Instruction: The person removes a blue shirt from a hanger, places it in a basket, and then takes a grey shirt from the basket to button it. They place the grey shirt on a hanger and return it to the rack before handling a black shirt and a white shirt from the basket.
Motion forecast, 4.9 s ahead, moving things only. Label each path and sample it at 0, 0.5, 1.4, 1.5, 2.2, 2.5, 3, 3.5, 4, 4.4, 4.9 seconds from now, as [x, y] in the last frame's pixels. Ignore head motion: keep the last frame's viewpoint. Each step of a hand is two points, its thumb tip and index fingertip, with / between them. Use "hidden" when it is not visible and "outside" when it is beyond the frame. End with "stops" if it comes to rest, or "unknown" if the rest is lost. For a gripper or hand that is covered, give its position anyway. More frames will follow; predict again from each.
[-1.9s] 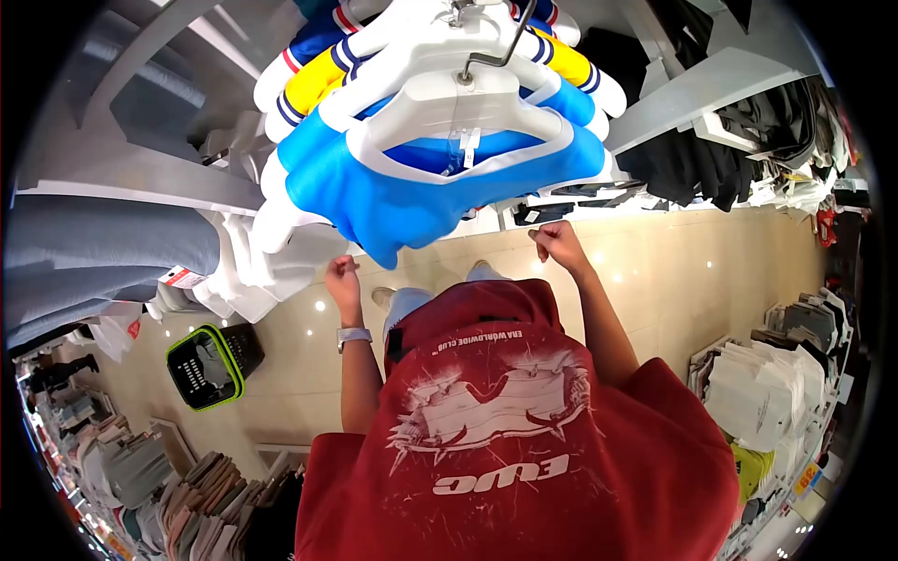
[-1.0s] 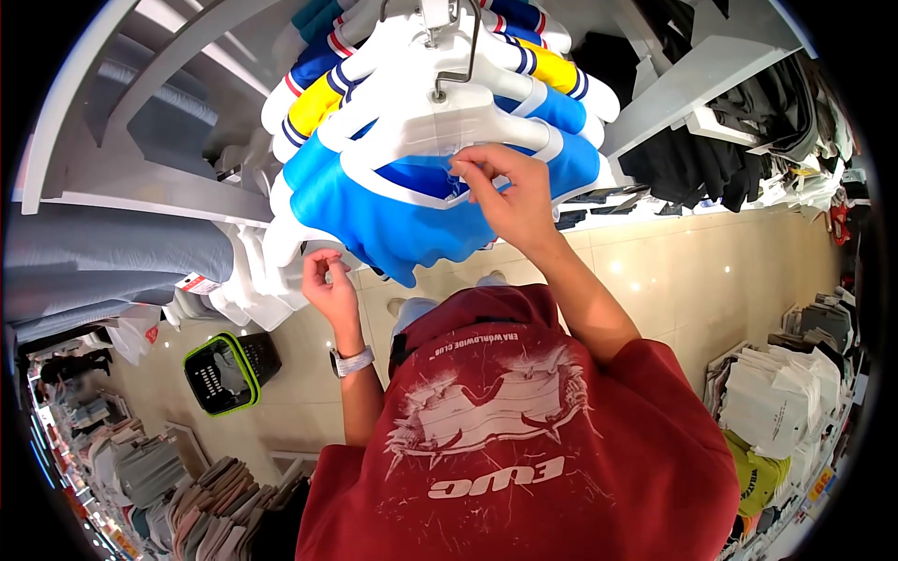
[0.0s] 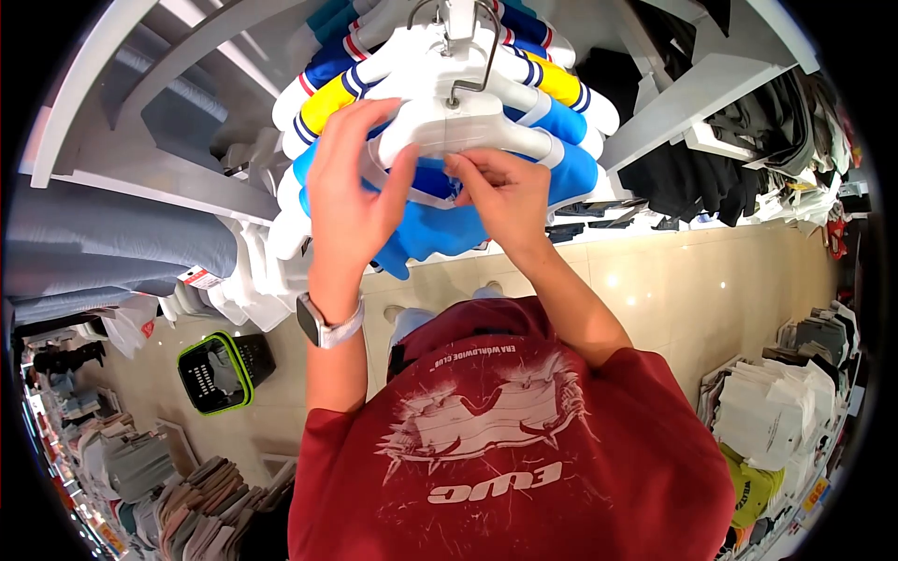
blue sleeveless jersey on white hanger: [435, 222] [440, 229] [443, 228] [445, 227] [442, 219] [439, 218] [443, 218] [454, 220] [446, 212] [446, 212] [442, 223]
left hand: [410, 147]/[399, 109] [442, 137]/[438, 93] [450, 102]/[453, 89] [449, 103]/[454, 85] [447, 121]/[446, 96] [409, 149]/[394, 119] [315, 283]/[307, 277] [405, 249]/[382, 234] [391, 302]/[391, 293] [367, 363]/[360, 373] [316, 390]/[313, 395]
right hand: [454, 166]/[454, 157] [480, 150]/[476, 140] [486, 155]/[479, 146] [483, 162]/[478, 152] [465, 185]/[462, 180] [477, 203]/[476, 196] [512, 281]/[505, 272] [527, 298]/[521, 288] [504, 282]/[504, 278] [385, 368]/[388, 364] [322, 287]/[318, 270]

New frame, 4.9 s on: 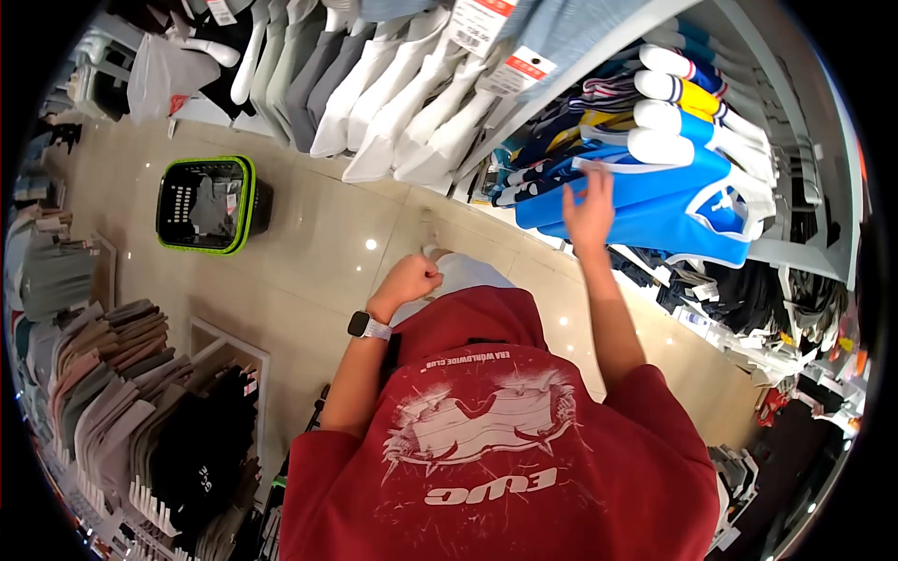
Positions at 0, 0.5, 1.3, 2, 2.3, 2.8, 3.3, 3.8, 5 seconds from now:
grey polo shirt: [215, 210] [215, 210] [215, 210] [215, 210] [229, 209] [171, 210] [223, 246] [452, 344] [721, 405]
left hand: [440, 277]/[427, 280] [401, 232]/[388, 237] [234, 201]/[244, 209] [233, 227]/[237, 228] [228, 232]/[231, 230] [188, 216]/[204, 212] [216, 272]/[237, 260] [417, 298]/[423, 297] [712, 407]/[710, 402]
right hand: [568, 186]/[581, 172] [593, 164]/[604, 157] [229, 197]/[240, 212] [230, 216]/[232, 214] [248, 216]/[250, 212] [177, 251]/[178, 254] [266, 242]/[257, 238] [501, 372]/[512, 361] [724, 417]/[721, 413]

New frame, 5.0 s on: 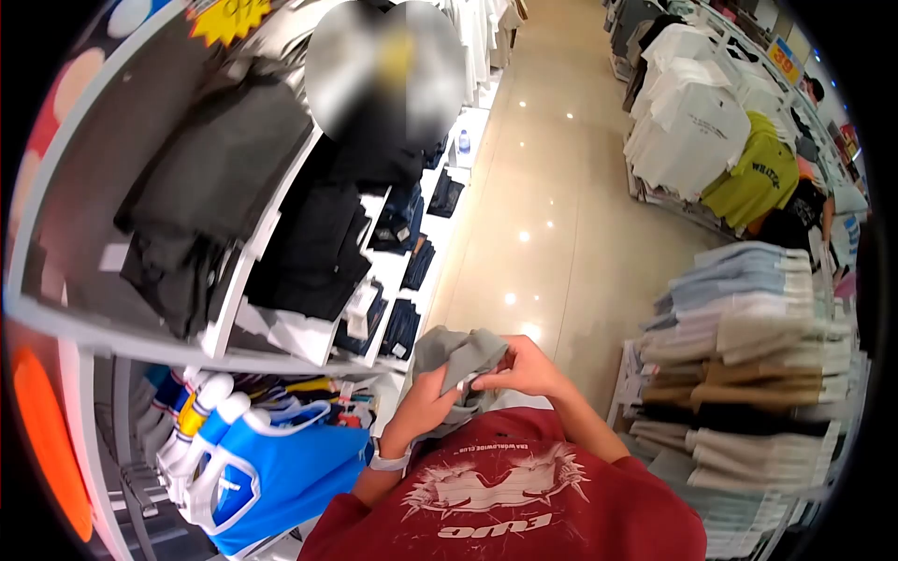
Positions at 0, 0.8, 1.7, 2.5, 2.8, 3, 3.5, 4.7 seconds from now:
grey polo shirt: [460, 365] [526, 130] [525, 36] [508, 15] [500, 13] [499, 15] [500, 22] [502, 13]
white polo shirt on hanger: [477, 35] [477, 35] [477, 35] [477, 35] [477, 35] [455, 36] [457, 30] [509, 16]
left hand: [467, 383]/[469, 365] [516, 128]/[509, 130] [507, 26]/[503, 30] [520, 14]/[516, 13] [512, 5]/[509, 6] stops
right hand: [476, 372]/[475, 364] [540, 91]/[538, 91] [534, 16]/[534, 19] outside outside outside outside outside

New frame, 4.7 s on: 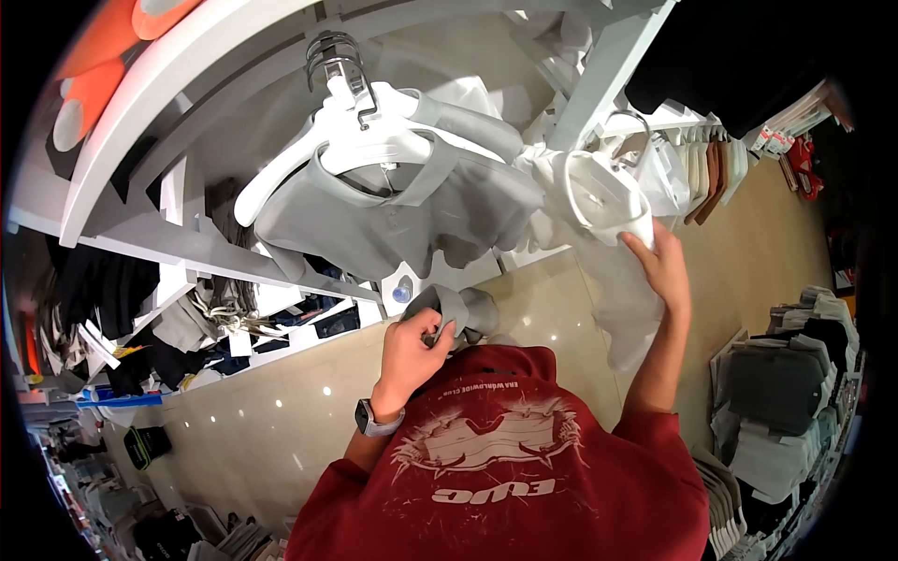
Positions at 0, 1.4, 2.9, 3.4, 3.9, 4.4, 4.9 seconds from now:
grey polo shirt: [452, 314] [404, 347] [371, 337] [358, 346] [365, 345] [380, 340] [382, 341]
white polo shirt on hanger: [606, 245] [496, 122] hidden hidden hidden hidden hidden
left hand: [453, 325]/[436, 332] [409, 359]/[400, 368] [390, 366]/[380, 350] [381, 367]/[377, 379] [381, 367]/[380, 382] [371, 369]/[373, 384] [386, 371]/[382, 382]
right hand: [629, 235]/[635, 224] [441, 94]/[446, 83] [394, 348]/[412, 352] [388, 361]/[401, 362] [392, 358]/[407, 367] [394, 355]/[408, 369] [399, 367]/[412, 377]

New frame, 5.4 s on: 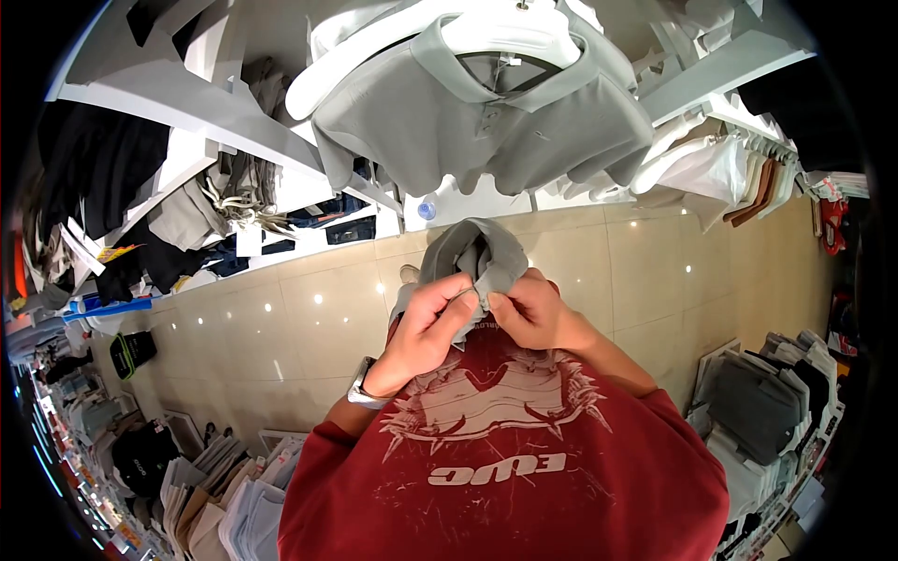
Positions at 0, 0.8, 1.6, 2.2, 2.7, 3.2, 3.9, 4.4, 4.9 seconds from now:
grey polo shirt: [470, 259] [472, 259] [466, 263] [476, 259] [478, 269] [475, 278] [474, 268] [473, 244] [428, 264]
white plastic hanger: [382, 36] [382, 36] [382, 36] [382, 36] [382, 36] [382, 36] [382, 36] [382, 36] outside
left hand: [473, 296]/[459, 314] [463, 285]/[456, 303] [469, 317]/[463, 328] [475, 304]/[468, 306] [467, 304]/[480, 288] [488, 377]/[484, 375] [426, 266]/[412, 252] [406, 289]/[411, 286] [418, 288]/[418, 293]
right hand: [490, 303]/[496, 307] [485, 307]/[493, 302] [471, 282]/[484, 307] [485, 294]/[491, 298] [495, 306]/[503, 311] [535, 245]/[545, 255] [513, 262]/[495, 245] [593, 120]/[581, 103] [553, 19]/outside

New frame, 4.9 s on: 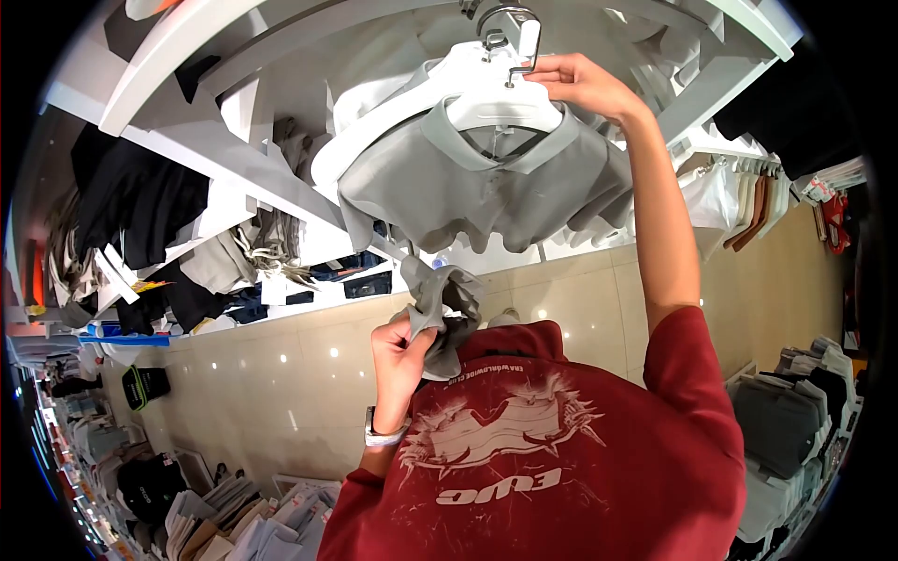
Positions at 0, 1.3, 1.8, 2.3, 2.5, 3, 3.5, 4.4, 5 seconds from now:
grey polo shirt: [442, 311] [446, 301] [485, 283] [479, 305] [468, 299] [478, 290] [498, 293] [525, 224] [504, 182]
white plastic hanger: [456, 73] [620, 306] [497, 311] [478, 324] [474, 320] [418, 321] [410, 311] [543, 138] [508, 87]
left hand: [433, 332]/[434, 337] [429, 282]/[431, 270] [475, 314]/[461, 298] [484, 343]/[467, 312] [474, 341]/[458, 308] [398, 348]/[393, 316] [388, 326]/[376, 298] [521, 154]/[494, 131] [497, 105]/[469, 77]
right hand: [538, 88]/[518, 70] [661, 341]/[667, 311] [510, 334]/[510, 305] [532, 333]/[516, 313] [515, 307]/[499, 272] [524, 287]/[516, 268] [560, 334]/[549, 312] [605, 199]/[610, 167] [568, 135]/[561, 109]

